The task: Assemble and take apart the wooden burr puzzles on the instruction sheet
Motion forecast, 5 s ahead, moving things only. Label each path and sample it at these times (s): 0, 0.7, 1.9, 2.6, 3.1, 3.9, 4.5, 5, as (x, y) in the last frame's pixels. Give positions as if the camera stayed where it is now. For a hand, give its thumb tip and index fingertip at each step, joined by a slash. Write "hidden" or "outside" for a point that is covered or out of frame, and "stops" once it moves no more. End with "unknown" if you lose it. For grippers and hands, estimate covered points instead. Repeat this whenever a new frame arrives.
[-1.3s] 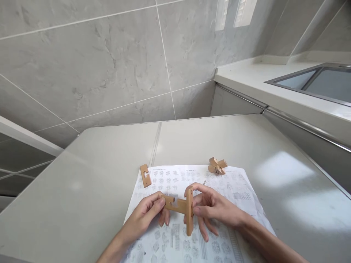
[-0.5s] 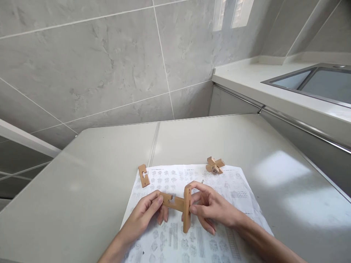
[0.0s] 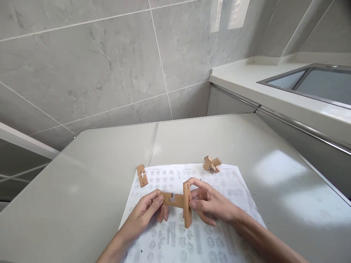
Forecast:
flat wooden plate with C-shaped notch, marked 3: (174, 200) (174, 199) (171, 209) (177, 209) (180, 205) (145, 175) (142, 173) (142, 173)
flat wooden plate with oval slot: (187, 205) (187, 205) (184, 200) (186, 198) (185, 201) (150, 172) (148, 168) (148, 168)
left hand: (165, 195)/(163, 211) (165, 196)/(163, 211) (165, 192)/(153, 207) (179, 202)/(177, 190) (191, 206)/(192, 182) (154, 177)/(154, 161) (195, 191)/(195, 167) (197, 191)/(201, 169)
right hand: (188, 205)/(185, 195) (188, 204)/(184, 196) (183, 200)/(176, 187) (189, 196)/(184, 196) (190, 191)/(184, 185) (193, 192)/(185, 184) (194, 180)/(194, 170) (195, 178)/(196, 167)

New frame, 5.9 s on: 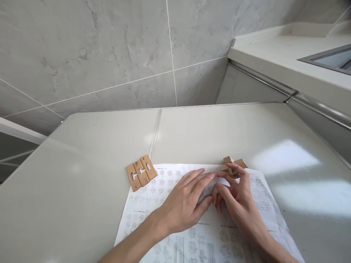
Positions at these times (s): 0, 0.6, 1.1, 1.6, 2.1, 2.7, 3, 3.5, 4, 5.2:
notched wooden burr block: (235, 166) (231, 165) (230, 165) (228, 165) (218, 169) (203, 190) (200, 188) (207, 203) (205, 206) (206, 202)
notched wooden burr block with number mark: hidden hidden hidden hidden hidden (207, 186) (206, 185) (197, 196) (199, 199) (201, 194)
wooden burr block with square notch: hidden hidden hidden hidden hidden (204, 196) (204, 195) (202, 207) (201, 211) (206, 209)
left hand: (213, 198)/(220, 175) (216, 203)/(220, 175) (217, 204)/(219, 176) (217, 203)/(220, 178) (205, 187)/(206, 176) (215, 219)/(214, 182) (216, 214)/(204, 177) (218, 244)/(207, 195) (223, 247)/(204, 198) (225, 239)/(203, 193)
right hand: (218, 182)/(225, 169) (215, 186)/(222, 172) (215, 186)/(221, 175) (215, 186)/(220, 178) (214, 186)/(216, 187) (224, 203)/(220, 217) (214, 188)/(208, 186) (206, 215)/(212, 225) (200, 216)/(210, 223) (210, 206)/(209, 202)

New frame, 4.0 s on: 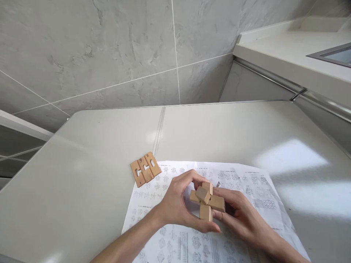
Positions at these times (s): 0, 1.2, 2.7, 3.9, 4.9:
notched wooden burr block: (210, 201) (209, 197) (210, 189) hidden hidden
notched wooden burr block with number mark: (203, 194) (204, 190) (190, 167) (204, 177) (220, 179)
wooden burr block with square notch: (206, 205) (210, 205) (190, 171) (205, 185) (203, 181)
left hand: (227, 240)/(208, 194) (229, 233)/(207, 188) (193, 175)/(193, 169) (217, 202)/(206, 179) (219, 200)/(205, 172)
right hand: (204, 210)/(214, 218) (213, 202)/(213, 198) (209, 199)/(208, 173) (213, 188)/(206, 181) (228, 184)/(226, 195)

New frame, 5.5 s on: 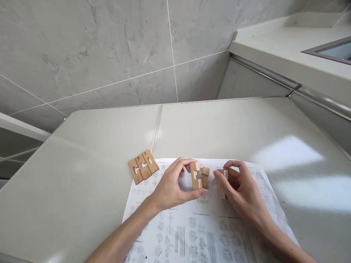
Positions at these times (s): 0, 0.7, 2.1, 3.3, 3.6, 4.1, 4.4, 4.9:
notched wooden burr block: (205, 178) (205, 178) (198, 186) (126, 194) stops
notched wooden burr block with number mark: (222, 183) (216, 181) (204, 182) (132, 189) stops
wooden burr block with square notch: (196, 176) (196, 182) (190, 187) (119, 198) stops
left hand: (209, 194)/(198, 166) (208, 202)/(200, 173) (208, 202)/(207, 173) (140, 194)/(125, 183) (115, 172)/(117, 168) (122, 147)/(126, 148) (124, 148)/(126, 150) (125, 149)/(126, 150)
right hand: (216, 171)/(224, 173) (210, 176)/(211, 173) (206, 187)/(199, 176) (206, 187)/(201, 182) (205, 187)/(200, 182) (205, 188)/(200, 185) stops

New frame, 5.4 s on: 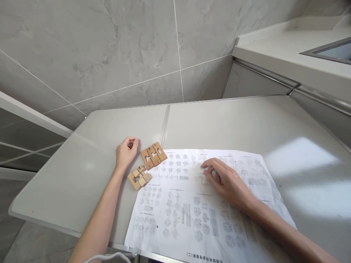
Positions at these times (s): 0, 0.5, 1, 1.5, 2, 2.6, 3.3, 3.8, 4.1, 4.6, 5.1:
flat wooden plate with C-shaped notch: (146, 159) (146, 159) (146, 159) (146, 159) (146, 159) (146, 159) (150, 161) (157, 164) (162, 166) (174, 162) (186, 161)
flat wooden plate with C-shaped notch, marked 3: (154, 156) (154, 156) (154, 156) (154, 156) (154, 156) (154, 156) (155, 155) (171, 152) (187, 159) (187, 160) (196, 163)
flat wooden plate with oval slot: (160, 152) (160, 152) (160, 152) (160, 152) (160, 152) (160, 152) (161, 151) (177, 152) (195, 159) (196, 159) (204, 167)
left hand: (138, 140)/(138, 143) (138, 140)/(138, 143) (138, 141)/(139, 142) (138, 140)/(138, 143) (138, 140)/(138, 143) (138, 141)/(139, 143) (160, 164)/(161, 148) (173, 165)/(180, 152) (192, 175)/(200, 156) (172, 167)/(174, 160) (185, 167)/(187, 156)
right hand: (208, 171)/(203, 171) (208, 172)/(203, 171) (208, 172)/(203, 171) (208, 172)/(203, 172) (208, 172)/(203, 171) (208, 172)/(203, 171) (208, 171)/(203, 171) (209, 171)/(203, 171) (208, 170)/(203, 170) (208, 174)/(197, 167) (208, 171)/(202, 167)

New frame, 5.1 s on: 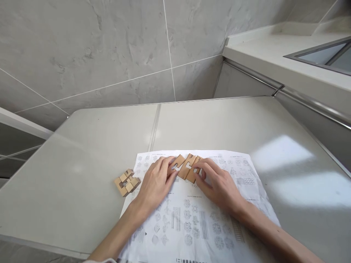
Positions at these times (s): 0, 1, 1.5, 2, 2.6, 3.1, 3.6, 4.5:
flat wooden plate with C-shaped notch, marked 3: (187, 166) (190, 164) (196, 164) (196, 166) (195, 169) (200, 170) (199, 169) (183, 154)
flat wooden plate with oval slot: (195, 169) (203, 159) (211, 156) (210, 159) (205, 165) (196, 175) (195, 173) (181, 159)
left hand: (175, 170)/(177, 159) (188, 169)/(186, 172) (190, 163)/(187, 178) (189, 164)/(190, 177) (191, 167)/(184, 182) (193, 168)/(194, 182) (191, 167)/(190, 181) (176, 155)/(181, 170)
right hand: (198, 174)/(193, 170) (202, 166)/(205, 148) (219, 162)/(208, 146) (215, 171)/(204, 148) (210, 182)/(201, 152) (201, 194)/(192, 158) (202, 192)/(193, 154) (195, 183)/(190, 160)

